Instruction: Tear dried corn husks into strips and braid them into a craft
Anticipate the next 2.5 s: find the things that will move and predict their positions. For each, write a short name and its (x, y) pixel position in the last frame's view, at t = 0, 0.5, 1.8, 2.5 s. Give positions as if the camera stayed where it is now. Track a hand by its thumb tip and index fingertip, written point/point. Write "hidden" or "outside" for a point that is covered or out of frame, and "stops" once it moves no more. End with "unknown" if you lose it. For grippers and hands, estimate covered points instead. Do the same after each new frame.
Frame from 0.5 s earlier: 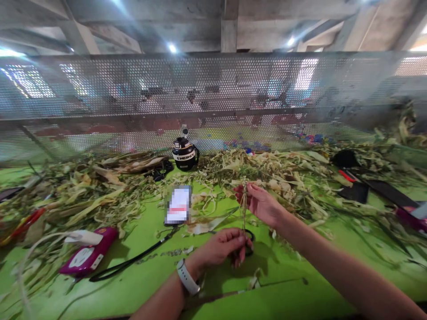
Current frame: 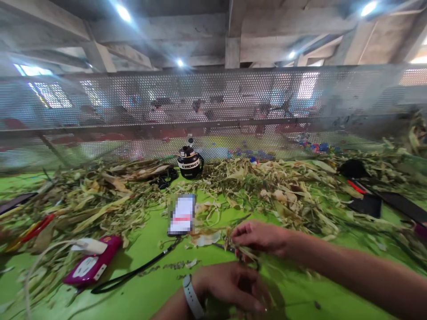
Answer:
wide dried corn husk: hidden hidden (242, 171) (235, 200)
left hand: (266, 312)/(276, 307) (266, 307)/(272, 304) (253, 248)/(250, 251) (241, 207)/(244, 204)
right hand: (230, 237)/(233, 240) (240, 190)/(235, 179) (240, 183)/(241, 178) (250, 204)/(242, 197)

